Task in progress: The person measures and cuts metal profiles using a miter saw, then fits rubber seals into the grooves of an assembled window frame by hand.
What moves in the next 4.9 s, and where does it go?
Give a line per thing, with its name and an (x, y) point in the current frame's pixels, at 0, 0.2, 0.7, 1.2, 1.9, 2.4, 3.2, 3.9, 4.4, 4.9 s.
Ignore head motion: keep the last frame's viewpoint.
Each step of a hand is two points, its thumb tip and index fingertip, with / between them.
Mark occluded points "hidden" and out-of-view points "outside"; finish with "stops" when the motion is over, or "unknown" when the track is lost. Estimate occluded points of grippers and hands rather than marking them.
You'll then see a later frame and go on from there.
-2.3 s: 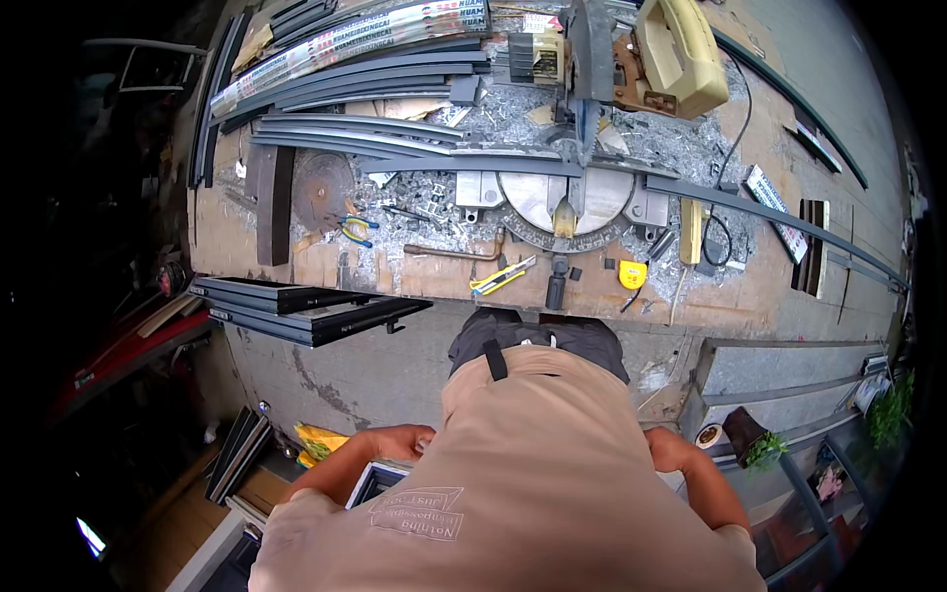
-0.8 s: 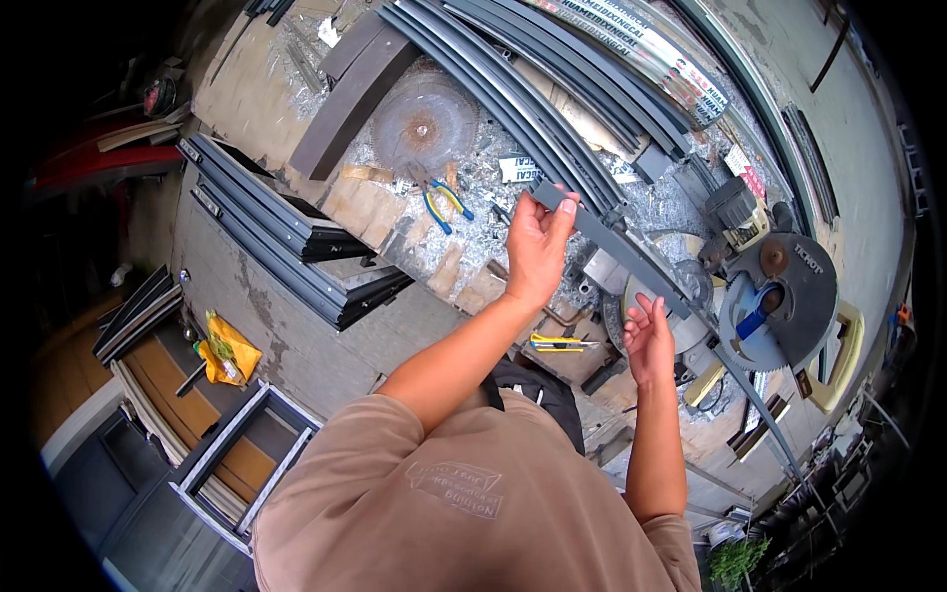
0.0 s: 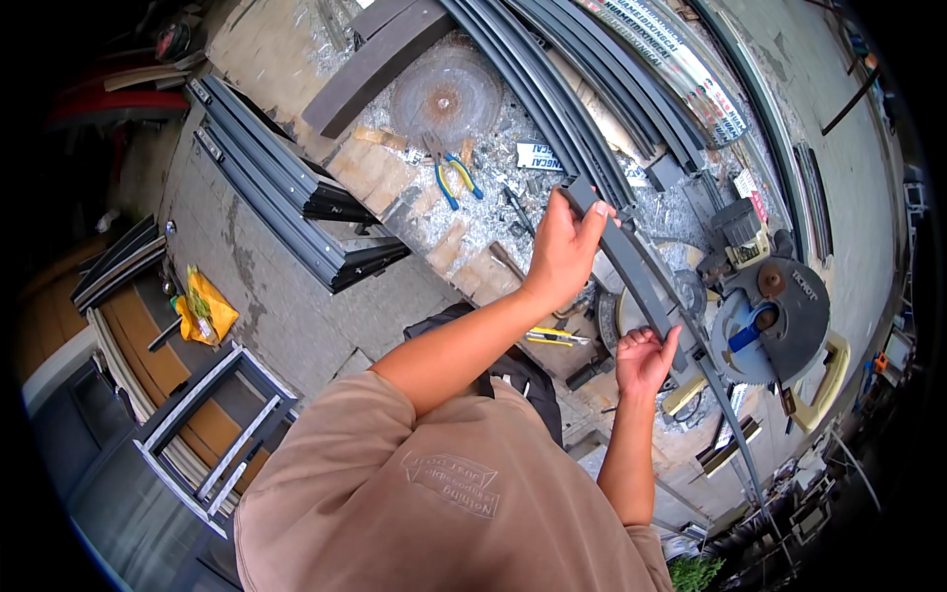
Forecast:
short gray metal profile strip: (629, 269) (626, 273) (623, 277) (608, 278) (603, 252) (612, 238) (614, 236) stops
short gray metal profile strip: (624, 271) (622, 275) (620, 279) (607, 280) (603, 252) (612, 238) stops
miter saw head with cream handle: (774, 321) (774, 321) (774, 321) (774, 321) (774, 321) (774, 321) (774, 321) (773, 326) (752, 344) (710, 351)
left hand: (599, 206)/(592, 195) (601, 206)/(593, 206) (590, 202)/(581, 207) (587, 270)/(603, 230) (586, 242)/(589, 231) (591, 223)/(595, 211) (620, 239)/(592, 213) (622, 241)/(594, 217) (615, 234)/(586, 212) (620, 235)/(592, 208)
right hand: (681, 328)/(657, 337) (675, 333)/(653, 343) (673, 332)/(653, 343) (658, 315)/(645, 322) (637, 284)/(617, 288) (649, 283)/(631, 282) (646, 287)/(632, 287) (851, 372)/(848, 364) (798, 398)/(813, 387) (726, 425)/(745, 422)

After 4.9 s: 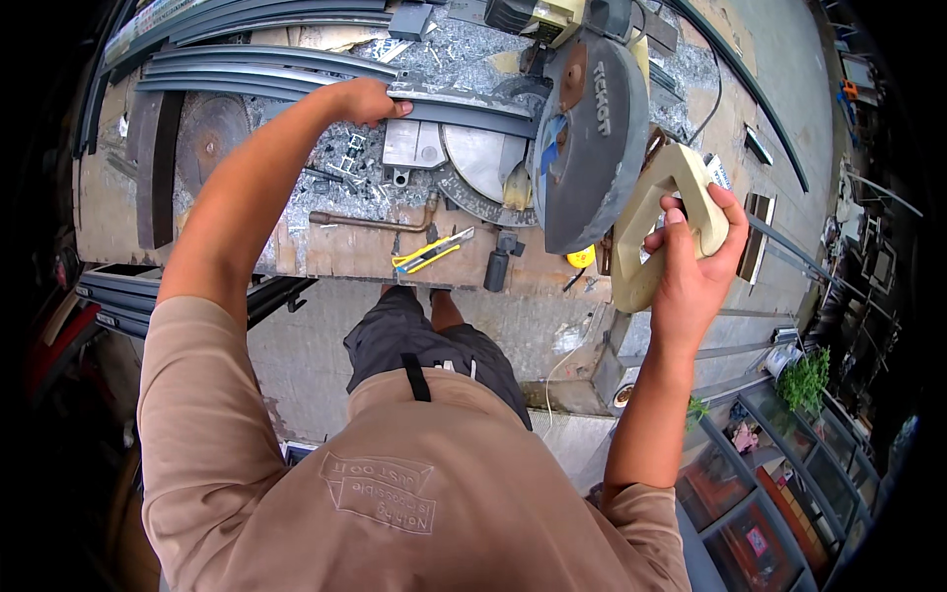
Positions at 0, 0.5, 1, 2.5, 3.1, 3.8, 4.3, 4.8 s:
miter saw head with cream handle: (592, 136) (583, 145) (582, 145) (580, 144) (579, 144) (578, 146) (579, 146) (569, 146)
right hand: (677, 210)/(707, 190) (656, 229)/(691, 209) (657, 229)/(691, 209) (653, 231)/(685, 204) (653, 228)/(688, 204) (651, 232)/(682, 205) (652, 232)/(684, 206) (636, 238)/(670, 215)

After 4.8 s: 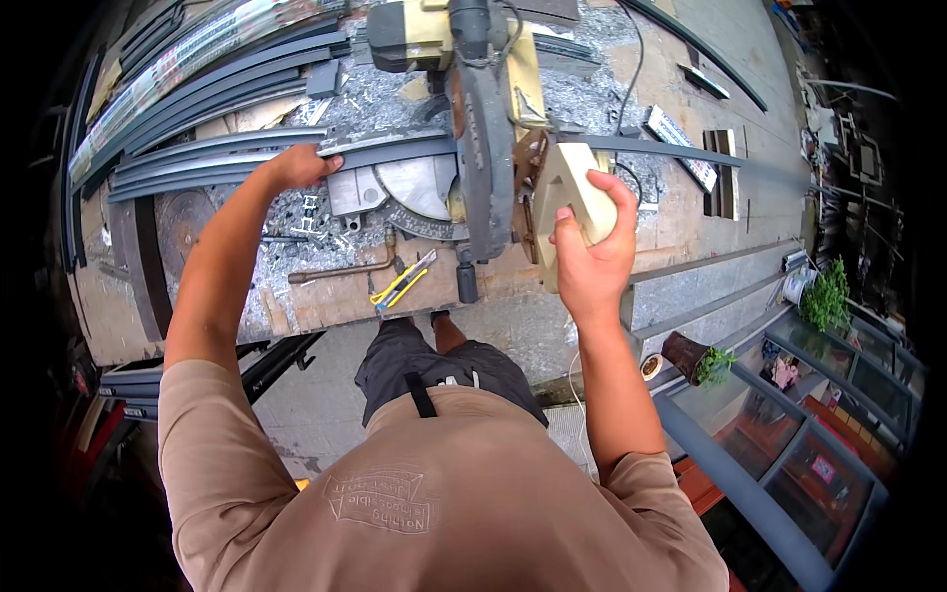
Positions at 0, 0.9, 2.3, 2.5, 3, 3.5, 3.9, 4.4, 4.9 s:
short gray metal profile strip: (348, 158) (315, 155) (328, 212) (338, 256) (374, 289) (384, 347) (406, 377) (374, 445) (331, 470)
short gray metal profile strip: (348, 160) (315, 155) (328, 212) (338, 256) (374, 289) (384, 347) (406, 377) (376, 445) (334, 471)
miter saw head with cream handle: (485, 148) (480, 152) (485, 33) stops
small gray metal offcut: hidden hidden (468, 159) (473, 149) (547, 265) (537, 375) (519, 395) hidden hidden
left hand: (343, 158)/(322, 173) (327, 159)/(317, 166) (304, 226)/(302, 248) (317, 268)/(315, 288) (356, 296)/(355, 315) (371, 355)/(366, 365) (397, 388)/(386, 400) (368, 456)/(367, 463) (325, 486)/(332, 486)
right hand: (566, 213)/(592, 179) (540, 240)/(564, 211) (458, 160)/(491, 147) (462, 151)/(488, 146) (539, 269)/(540, 266) (540, 371)/(535, 372) (522, 392)/(517, 394) (473, 323)/(478, 319) (422, 405)/(423, 399)

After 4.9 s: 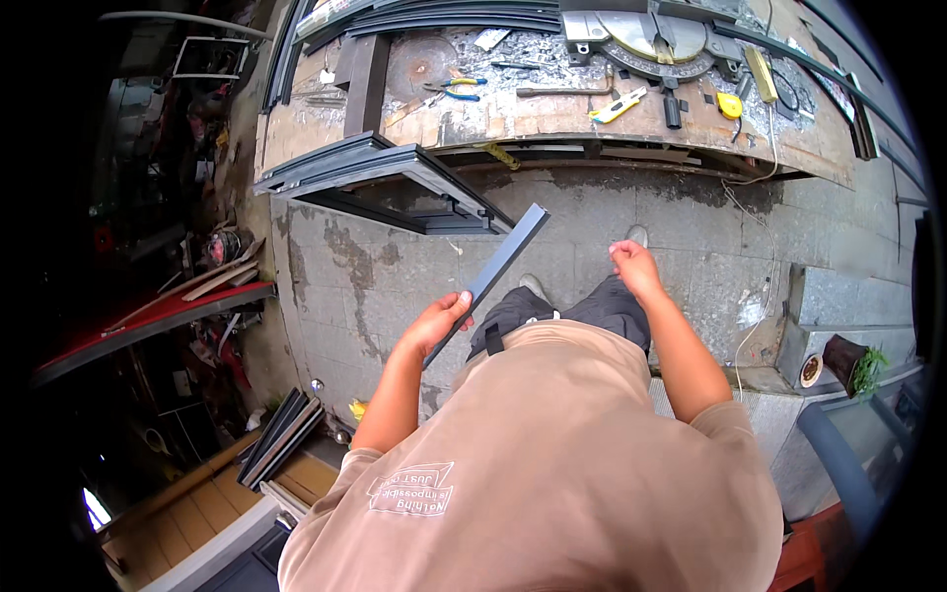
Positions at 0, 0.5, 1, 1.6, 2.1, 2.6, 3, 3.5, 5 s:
short gray metal profile strip: (485, 281) (439, 325) (393, 274) (375, 259) (345, 272) (352, 276) (375, 284) (368, 280) (406, 215)
short gray metal profile strip: (488, 284) (425, 331) (376, 280) (356, 266) (327, 278) (333, 283) (356, 291) (348, 285) (295, 216)
left hand: (469, 294)/(473, 312) (441, 320)/(433, 328) (415, 283)/(408, 281) (354, 269)/(363, 251) (323, 274)/(334, 265) (329, 276)/(341, 268) (354, 282)/(366, 275) (344, 274)/(357, 267) (320, 217)/(313, 210)
right hand: (610, 250)/(611, 252) (462, 327)/(447, 308) (461, 264)/(457, 246) (435, 261)/(435, 256) (384, 295)/(388, 290) (395, 306)/(398, 302) (419, 319)/(422, 315) (406, 313)/(408, 309) (388, 247)/(400, 252)

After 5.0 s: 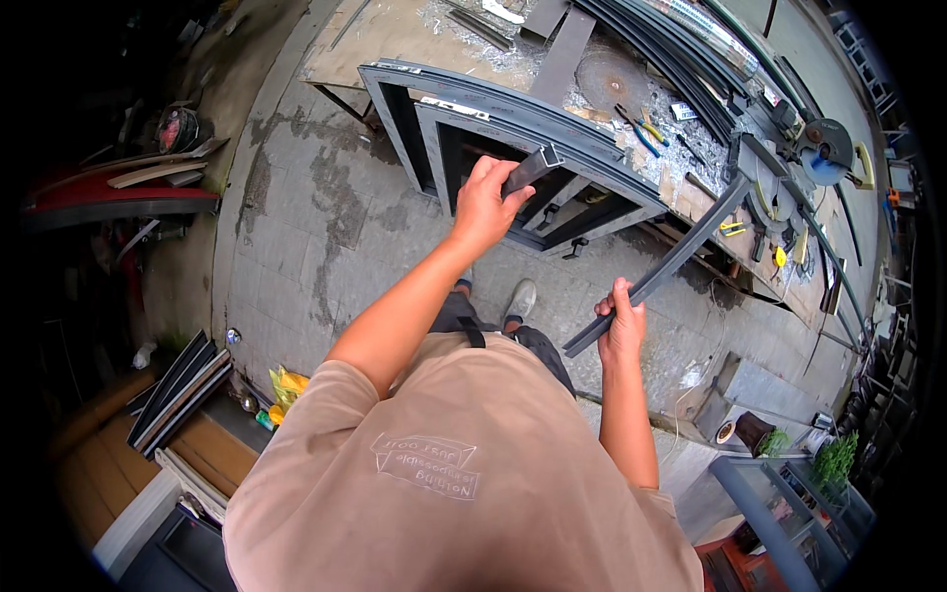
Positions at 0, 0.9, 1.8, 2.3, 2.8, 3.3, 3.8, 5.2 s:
short gray metal profile strip: (669, 266) (657, 280) (662, 322) (664, 331) (664, 333) (669, 330) (675, 305) (486, 352)
short gray metal profile strip: (521, 175) (549, 213) (542, 164) (543, 162) (545, 162) (547, 162) (534, 157) (547, 132)
left hand: (528, 190)/(521, 174) (535, 230)/(526, 211) (512, 146)/(514, 140) (509, 143)/(513, 134) (515, 147)/(517, 138) (514, 146)/(518, 139) (586, 289)/(588, 272) (464, 348)/(474, 348)
right hand: (621, 279)/(621, 287) (638, 264)/(636, 263) (647, 316)/(645, 310) (643, 328)/(642, 322) (642, 334)/(642, 327) (642, 335)/(643, 329) (643, 307)/(643, 312) (567, 145)/(554, 149)

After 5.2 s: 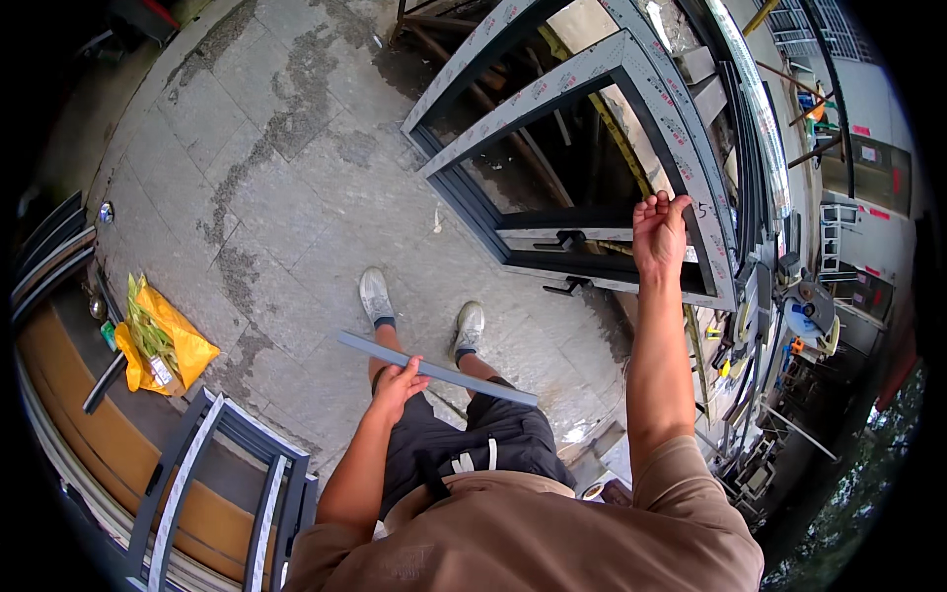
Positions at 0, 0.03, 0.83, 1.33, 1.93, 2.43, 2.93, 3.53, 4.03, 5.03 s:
short gray metal profile strip: (436, 371) (440, 370) (469, 264) (481, 219) (479, 218) (484, 221) (483, 221) (481, 221) (480, 219) (462, 214)
short gray metal profile strip: (663, 170) (663, 170) (729, 150) hidden hidden hidden hidden hidden hidden hidden
left hand: (411, 358)/(419, 359) (418, 358)/(425, 360) (442, 300)/(437, 294) (437, 308)/(433, 302) (439, 303)/(435, 298) (438, 303)/(434, 299) (440, 300)/(437, 295) (444, 295)/(442, 290) (446, 288)/(443, 282) (482, 143)/(470, 120)
right hand: (687, 201)/(667, 194) (687, 201)/(668, 193) (472, 283)/(483, 277) (480, 227)/(492, 218) (478, 226)/(489, 218) (488, 237)/(497, 225) (493, 234)/(497, 227) (490, 235)/(494, 226) (484, 237)/(494, 225) (481, 239)/(481, 234)

